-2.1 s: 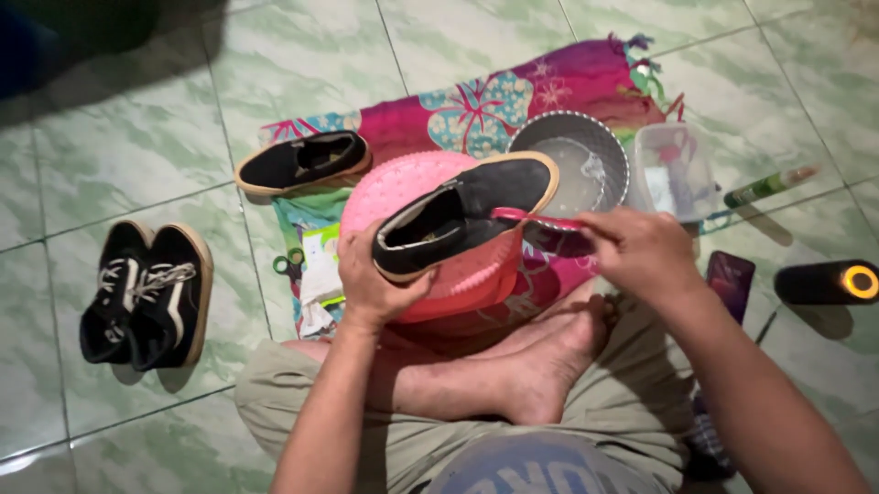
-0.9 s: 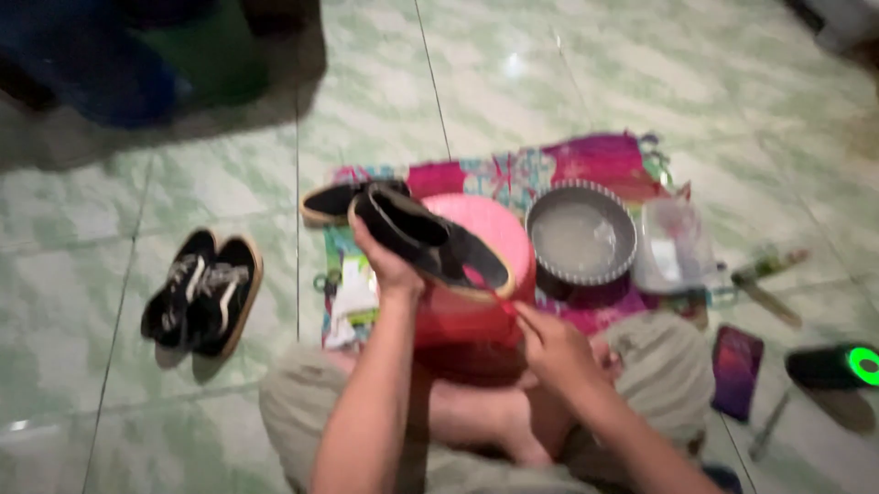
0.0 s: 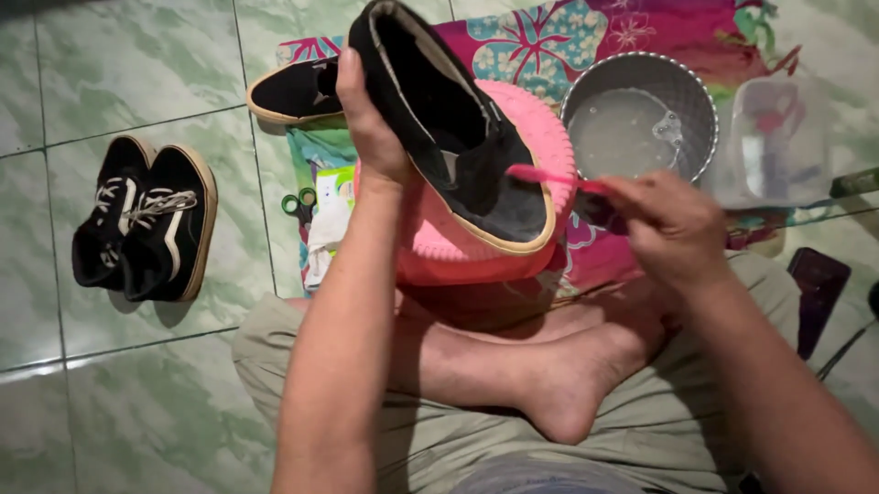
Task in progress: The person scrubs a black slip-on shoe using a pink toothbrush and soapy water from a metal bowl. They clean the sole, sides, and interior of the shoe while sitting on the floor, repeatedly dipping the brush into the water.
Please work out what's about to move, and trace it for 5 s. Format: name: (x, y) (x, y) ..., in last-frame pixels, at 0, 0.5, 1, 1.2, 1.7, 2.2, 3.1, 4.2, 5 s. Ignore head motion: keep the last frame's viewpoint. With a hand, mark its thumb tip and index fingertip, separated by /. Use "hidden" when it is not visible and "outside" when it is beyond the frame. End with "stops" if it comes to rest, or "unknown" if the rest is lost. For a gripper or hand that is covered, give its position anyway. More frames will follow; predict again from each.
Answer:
black slip-on shoe: (453, 130) (459, 132) (455, 143) (455, 145) (446, 137) (445, 132) (439, 142) (454, 123) (466, 126)
pink toothbrush: (566, 181) (517, 223) (500, 124) (515, 144) (488, 161) (521, 140) (519, 88) (543, 175) (503, 191)
left hand: (347, 51)/(379, 27) (355, 40)/(402, 35) (359, 40)/(384, 52) (362, 42)/(379, 56) (354, 37)/(396, 34) (356, 30)/(399, 34) (371, 95)/(404, 93) (391, 22)/(425, 34) (386, 33)/(414, 34)
right hand: (620, 196)/(604, 180) (596, 202)/(557, 203) (562, 101)/(544, 111) (587, 129)/(551, 131) (571, 137)/(527, 143) (588, 113)/(564, 123) (577, 106)/(559, 82) (611, 237)/(576, 194) (577, 213)/(535, 198)

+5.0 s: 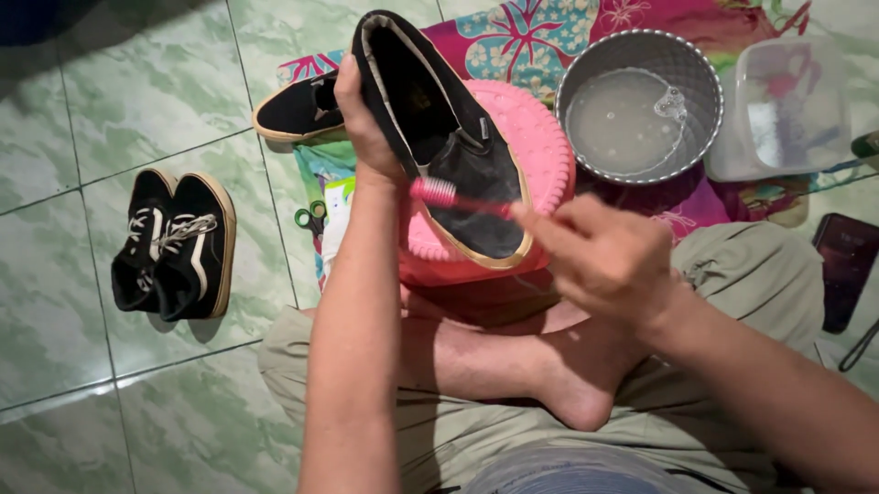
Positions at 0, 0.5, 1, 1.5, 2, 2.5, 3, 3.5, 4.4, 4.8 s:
black slip-on shoe: (442, 140) (444, 135) (442, 134) (444, 137) (461, 146) (465, 145) (452, 144) (433, 148) (437, 146) (442, 138)
pink toothbrush: (481, 204) (547, 253) (545, 190) (507, 245) (497, 247) (516, 251) (551, 267) (544, 209) (527, 204) (606, 205)
left hand: (348, 59)/(376, 55) (345, 55)/(385, 29) (342, 53)/(387, 32) (346, 56)/(383, 39) (360, 71)/(390, 65) (369, 73)/(400, 82) (362, 76)/(398, 95) (341, 77)/(383, 93) (350, 75)/(384, 51) (353, 70)/(389, 55)
right hand: (561, 219)/(513, 209) (624, 289)/(584, 257) (612, 235)/(577, 204) (584, 284)/(535, 251) (568, 275)/(525, 253) (575, 280)/(540, 259) (623, 301)/(578, 276) (595, 247)/(566, 225) (573, 236)/(549, 217) (635, 246)/(626, 215)

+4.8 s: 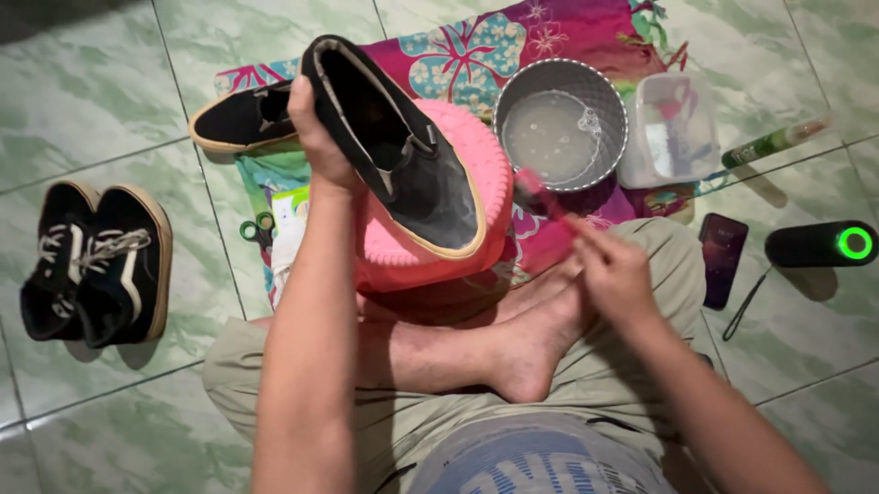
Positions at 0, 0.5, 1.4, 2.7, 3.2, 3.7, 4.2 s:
black slip-on shoe: (396, 148) (397, 214) (442, 195) (441, 174) (446, 173) (465, 175) (466, 176)
pink toothbrush: (552, 209) (592, 154) (622, 136) (457, 253) (460, 254) (452, 231) (447, 222)
left hand: (300, 79)/(338, 64) (317, 215)/(253, 171) (427, 265)/(424, 278) (442, 250)/(404, 240) (460, 239)/(411, 232) (451, 241)/(424, 240) (455, 243)/(419, 241)
right hand: (579, 245)/(570, 217) (603, 176)/(601, 178) (637, 170)/(634, 148) (510, 307)/(485, 263) (523, 299)/(497, 250) (532, 245)/(497, 224) (521, 235)/(486, 216)

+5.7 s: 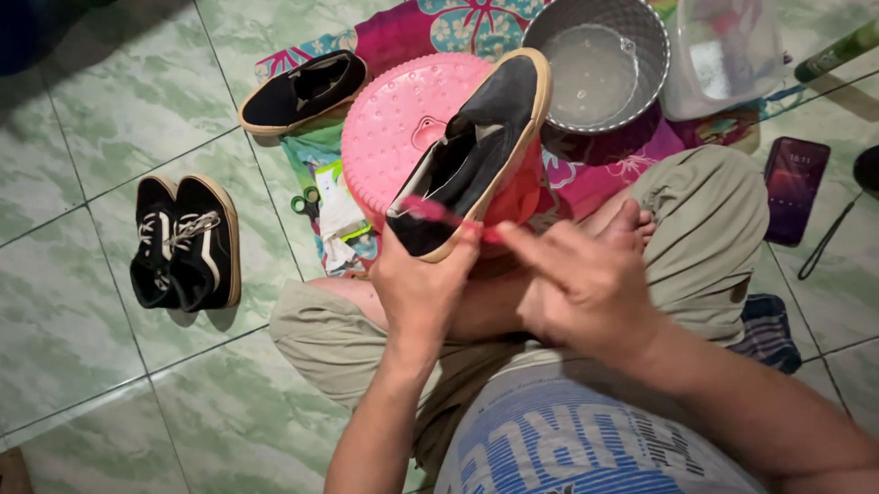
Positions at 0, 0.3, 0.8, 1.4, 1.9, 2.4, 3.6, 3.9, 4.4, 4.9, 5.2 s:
black slip-on shoe: (472, 156) (474, 160) (466, 170) (470, 171) (477, 165) (479, 167) (487, 167) (488, 172) (456, 96) (443, 78) (450, 79)
pink toothbrush: (464, 224) (512, 196) (522, 187) (536, 174) (508, 214) (500, 216) (479, 229) (501, 222) (628, 104) (620, 105) (628, 140)
left hand: (476, 228)/(423, 224) (481, 235)/(418, 222) (468, 245)/(411, 234) (463, 243)/(414, 232) (473, 241)/(420, 231) (478, 238)/(421, 221) (487, 250)/(431, 240) (490, 243)/(431, 233) (435, 157)/(387, 132) (415, 147)/(381, 124) (427, 150)/(397, 128)
right hand: (553, 255)/(519, 225) (582, 258)/(547, 205) (592, 226)/(555, 201) (607, 213)/(577, 184) (591, 235)/(549, 212) (585, 233)/(548, 211) (560, 233)/(525, 221) (590, 234)/(546, 212) (654, 138)/(631, 119) (656, 153)/(628, 121) (650, 176)/(640, 146)

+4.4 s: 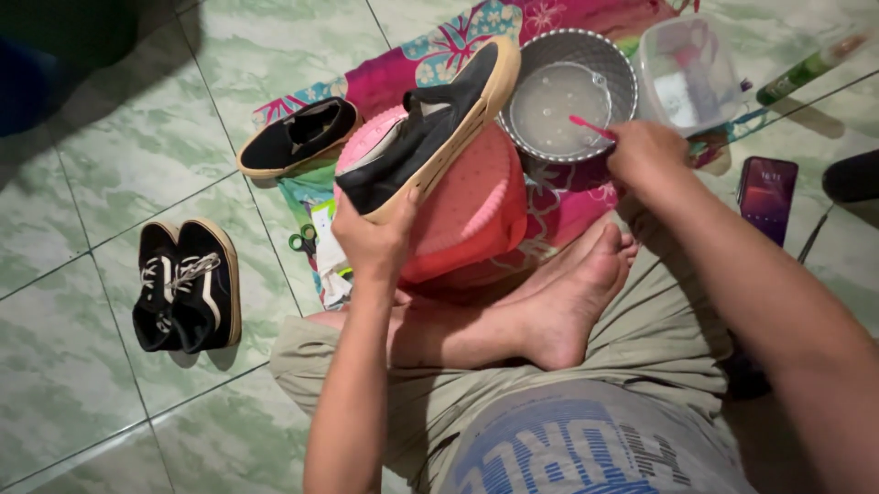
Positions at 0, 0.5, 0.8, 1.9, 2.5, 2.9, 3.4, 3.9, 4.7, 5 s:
black slip-on shoe: (429, 133) (416, 118) (421, 118) (427, 123) (436, 124) (439, 123) (443, 125) (455, 125) (457, 133) (459, 131)
pink toothbrush: (596, 129) (587, 131) (599, 162) (380, 181) (435, 170) (432, 177) (448, 183) (421, 195) (399, 202) (399, 202)
left hand: (413, 190)/(367, 169) (393, 181)/(362, 161) (404, 184)/(376, 164) (411, 188)/(386, 179) (423, 191)/(376, 178) (429, 192)/(378, 177) (428, 194)/(380, 176) (438, 194)/(385, 183) (439, 205)/(392, 186) (438, 205)/(392, 188)
right hand: (622, 159)/(600, 142) (624, 174)/(596, 145) (621, 194)/(611, 167) (461, 197)/(410, 177) (482, 200)/(463, 185) (479, 216)/(455, 196) (502, 216)/(477, 198) (493, 219)/(454, 200) (469, 219)/(434, 196) (474, 218)/(435, 203)

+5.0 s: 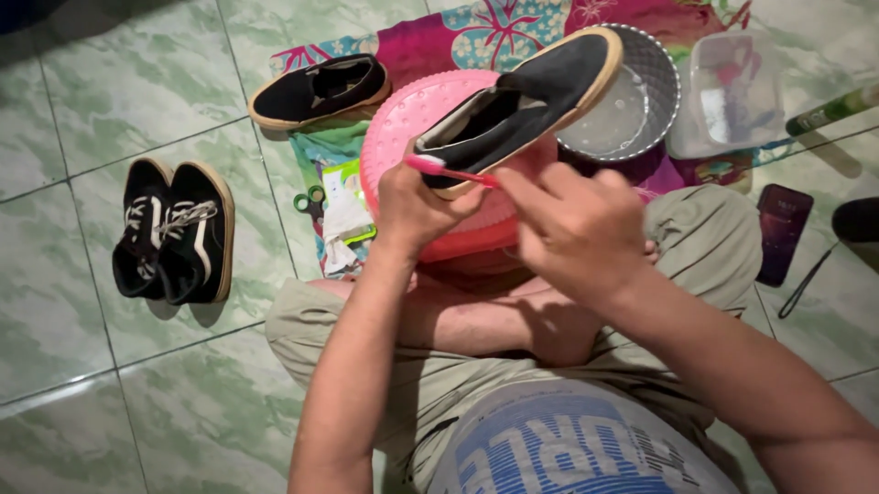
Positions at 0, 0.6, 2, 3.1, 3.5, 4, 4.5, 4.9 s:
pink toothbrush: (460, 174) (440, 171) (556, 161) (458, 190) (526, 169) (507, 182) (609, 135) (466, 184)
left hand: (484, 186)/(438, 161) (479, 190)/(439, 166) (475, 189)/(425, 152) (470, 198)/(421, 163) (475, 196)/(422, 161) (478, 193)/(431, 161) (475, 195)/(429, 147) (473, 202)/(432, 172)
right hand: (535, 203)/(499, 181) (504, 193)/(475, 175) (592, 203)/(586, 182) (508, 226)/(491, 198) (558, 217)/(550, 189) (573, 203)/(537, 185) (673, 162)/(636, 148) (530, 206)/(500, 187)

